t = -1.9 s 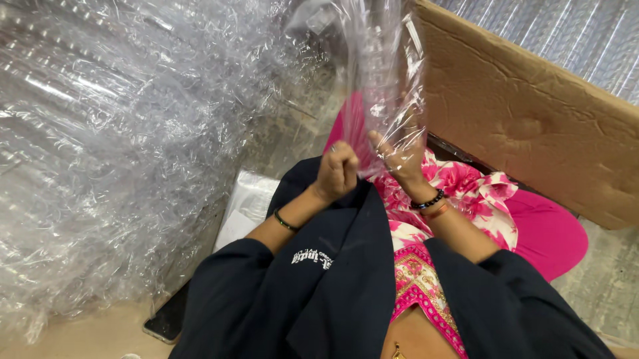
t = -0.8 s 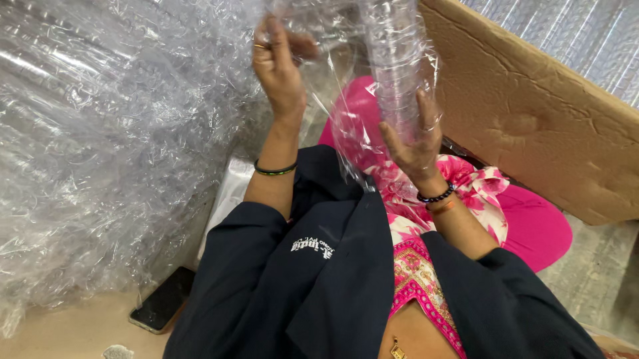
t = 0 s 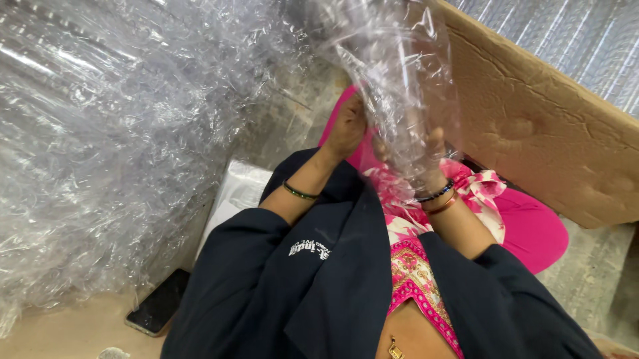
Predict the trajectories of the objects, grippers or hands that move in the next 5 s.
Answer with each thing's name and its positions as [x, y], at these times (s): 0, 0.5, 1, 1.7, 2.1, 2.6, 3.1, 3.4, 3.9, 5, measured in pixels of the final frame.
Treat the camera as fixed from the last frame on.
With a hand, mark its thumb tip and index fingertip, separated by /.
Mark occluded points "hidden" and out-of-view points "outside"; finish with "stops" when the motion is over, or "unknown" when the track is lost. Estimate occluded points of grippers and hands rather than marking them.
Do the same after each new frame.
clear plastic bag: [399, 85] [389, 63] [393, 63] [371, 145] [375, 158] [383, 153] [385, 155] [384, 161] [378, 160] [363, 157]
stack of clear plastic cups: [394, 90] [392, 63] [396, 59] [370, 89] [360, 124] [372, 143] [372, 154] [372, 160] [376, 153] [376, 153]
left hand: [366, 97]/[375, 108] [378, 154]/[366, 145] [368, 150]/[368, 139] [367, 217]/[369, 207] [351, 86]/[332, 73] [354, 101]/[339, 96] [358, 104]/[345, 116] [351, 103]/[340, 117] [348, 102]/[335, 112] [339, 110]/[333, 108]
right hand: [438, 124]/[394, 94] [381, 119]/[421, 75] [374, 120]/[418, 72] [346, 91]/[349, 66] [349, 107]/[355, 81] [395, 123]/[380, 106] [392, 128]/[386, 125] [392, 131]/[386, 128] [428, 166]/[423, 163] [368, 129]/[384, 124]

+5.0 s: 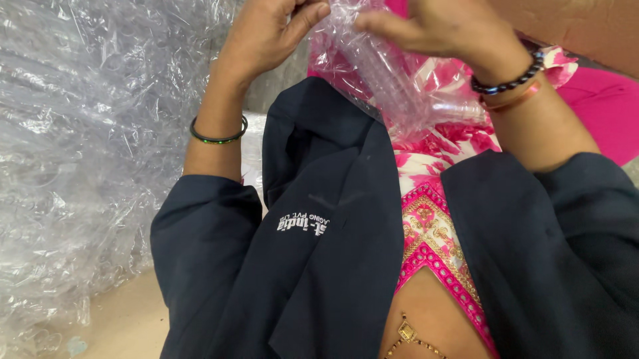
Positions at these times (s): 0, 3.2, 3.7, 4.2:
clear plastic bag: [371, 70] [384, 77] [382, 75] [380, 74]
right hand: [371, 26]/[393, 9] [371, 35]/[369, 31] unknown

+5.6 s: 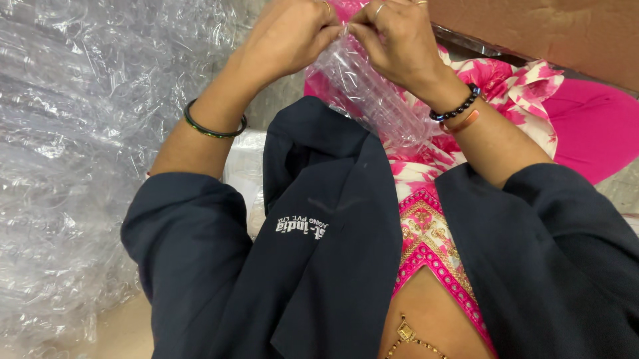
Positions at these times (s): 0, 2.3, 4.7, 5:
clear plastic bag: [377, 100] [415, 62] [458, 41] [471, 73]
left hand: [337, 32]/[324, 29] [334, 24]/outside [343, 16]/outside [355, 7]/outside
right hand: [358, 27]/[365, 29] outside unknown

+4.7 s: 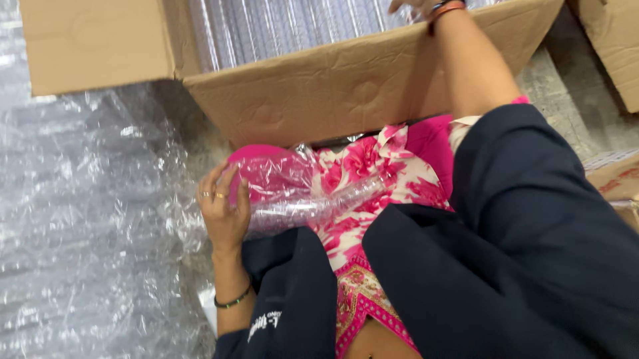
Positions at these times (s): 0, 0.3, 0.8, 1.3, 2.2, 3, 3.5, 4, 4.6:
clear plastic bag: [272, 189] [275, 208] [284, 232] [284, 232] [284, 232] [284, 232] [284, 232] [284, 232] [310, 216]
stack of clear plastic cups: [285, 213] [285, 213] [285, 213] [285, 213] [285, 213] [285, 213] [285, 213] [285, 213] [320, 208]
short stack of clear plastic cups: [357, 192] [357, 192] [357, 192] [357, 192] [391, 167] hidden hidden hidden hidden
long stack of clear plastic cups: hidden hidden hidden [242, 159] [245, 141] [315, 130] [318, 143] [225, 137] [201, 150]

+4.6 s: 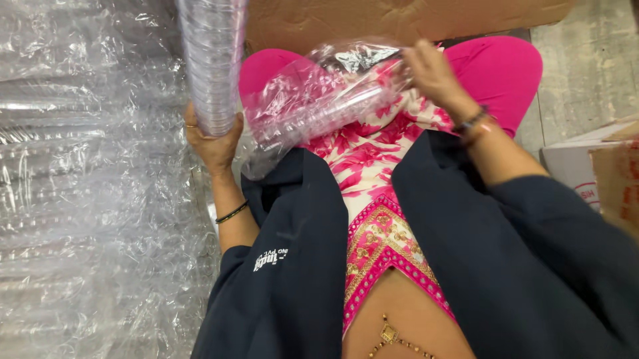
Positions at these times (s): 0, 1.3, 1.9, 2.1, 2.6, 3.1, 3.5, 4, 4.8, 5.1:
clear plastic bag: [318, 102] [442, 124] stops
stack of clear plastic cups: [329, 112] [422, 121] stops
short stack of clear plastic cups: hidden hidden hidden hidden hidden hidden outside [512, 21] [512, 4] outside
long stack of clear plastic cups: [213, 50] [273, 31] [231, 46] [212, 48] outside outside [380, 24] [396, 45] [392, 50] [385, 45]
left hand: [240, 114]/[199, 94] [272, 100]/[242, 73] [258, 107]/[221, 82] [254, 106]/[216, 86] [259, 92]/[219, 67] [260, 95]/[237, 75] [239, 73]/[220, 59] [255, 83]/[234, 67] [283, 108]/[269, 79] [292, 112]/[279, 86]
right hand: [406, 49]/[408, 60] [357, 70]/[358, 68] [385, 49]/[386, 49] [380, 56]/[377, 59] [368, 56]/[375, 50] outside [540, 4]/outside [487, 42]/[565, 9] [476, 56]/outside [472, 41]/outside

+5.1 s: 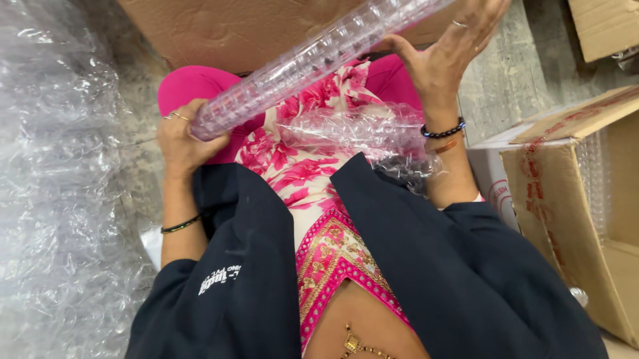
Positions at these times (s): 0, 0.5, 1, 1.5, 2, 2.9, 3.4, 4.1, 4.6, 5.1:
clear plastic bag: [364, 138] [364, 138] [364, 138] [364, 138] [364, 138] [322, 117] [390, 148] [358, 151] [379, 123] [373, 127]
stack of clear plastic cups: [349, 131] [349, 131] [349, 131] [349, 131] [349, 131] [304, 125] [329, 132] [359, 140] [379, 115] [381, 114]
short stack of clear plastic cups: [414, 8] outside outside [398, 35] [419, 66] [451, 116] [457, 187] [359, 156] [370, 130] [370, 134]
long stack of clear plastic cups: [305, 65] [286, 71] [175, 56] [146, 132] [153, 140] [153, 140] [153, 140] [153, 140] [153, 140] [160, 132]
left hand: [226, 128]/[207, 103] [241, 133]/[222, 106] [201, 125]/[165, 103] [186, 169]/[171, 181] [365, 146]/[343, 95] [395, 56]/[401, 50] [490, 92]/[487, 78] [461, 214]/[476, 207] [458, 184]/[478, 169] [197, 168]/[154, 177]
right hand: [395, 53]/outside [351, 37]/[372, 7] outside [393, 53]/[403, 21] unknown

